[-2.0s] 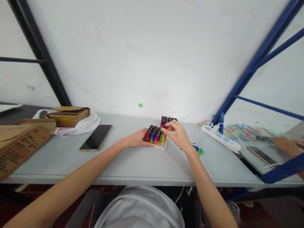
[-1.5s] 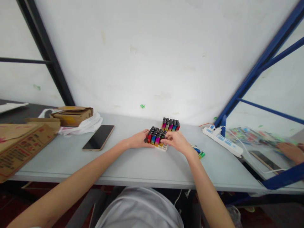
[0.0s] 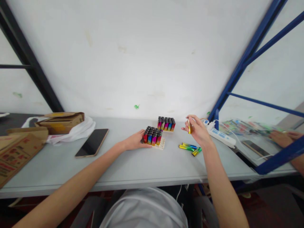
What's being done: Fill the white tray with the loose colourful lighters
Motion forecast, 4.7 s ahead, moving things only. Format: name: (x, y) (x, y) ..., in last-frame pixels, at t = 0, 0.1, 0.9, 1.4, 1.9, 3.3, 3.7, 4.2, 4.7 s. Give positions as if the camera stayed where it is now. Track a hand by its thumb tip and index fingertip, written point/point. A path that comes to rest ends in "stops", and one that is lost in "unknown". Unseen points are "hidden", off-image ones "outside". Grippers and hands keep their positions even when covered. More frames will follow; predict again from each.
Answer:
white and gold lighter: (190, 127) (185, 127) (166, 130) (166, 130) hidden (157, 139) stops
green and yellow lighter: (186, 148) (186, 148) (186, 148) (186, 148) (186, 148) (186, 148) (185, 147) (176, 139) (171, 132)
right hand: (188, 119)/(187, 120) (182, 118)/(180, 119) (161, 129)/(165, 136) (161, 129)/(165, 136) unknown

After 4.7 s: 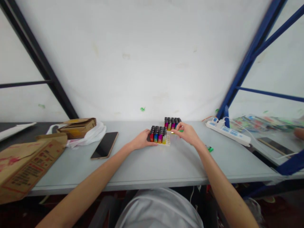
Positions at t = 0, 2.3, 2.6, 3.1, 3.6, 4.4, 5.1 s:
green and yellow lighter: (177, 131) (174, 131) (174, 132) (170, 134) stops
blue and yellow lighter: (200, 145) (200, 145) (200, 145) (200, 145) (196, 141) (190, 134) (178, 129)
right hand: (172, 130)/(176, 131) (174, 122)/(171, 133) (171, 125)/(170, 129) (170, 131)/(170, 130) (176, 135)/(174, 132) (189, 135)/(190, 134) (174, 123)/(174, 127)

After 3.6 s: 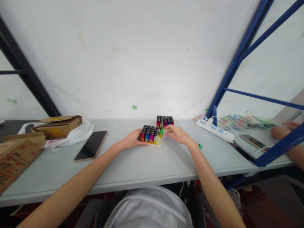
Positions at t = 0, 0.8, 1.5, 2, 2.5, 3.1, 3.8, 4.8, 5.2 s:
blue and yellow lighter: (187, 139) (181, 133) (170, 127) (170, 128) (170, 127) (169, 125) (162, 134) stops
green and yellow lighter: (200, 146) (200, 146) (200, 146) (200, 146) (200, 146) (200, 146) (200, 146) (196, 148) (174, 137)
right hand: (168, 134)/(166, 131) (181, 134)/(182, 132) (166, 122)/(166, 125) (164, 126)/(168, 134) (164, 125)/(168, 133) (165, 124)/(165, 127) (161, 132)/(163, 136) (191, 146)/(198, 145) (172, 136)/(176, 138)

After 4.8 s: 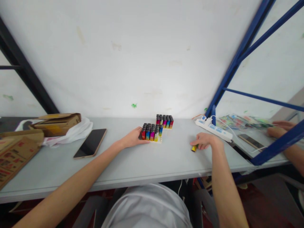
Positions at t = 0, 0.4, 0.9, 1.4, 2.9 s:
green and yellow lighter: (195, 147) (174, 135) (167, 125) (168, 127) (160, 135)
right hand: (190, 145)/(196, 144) (171, 135)/(175, 137) (162, 123)/(166, 129) (164, 126)/(168, 132) (161, 132)/(163, 136)

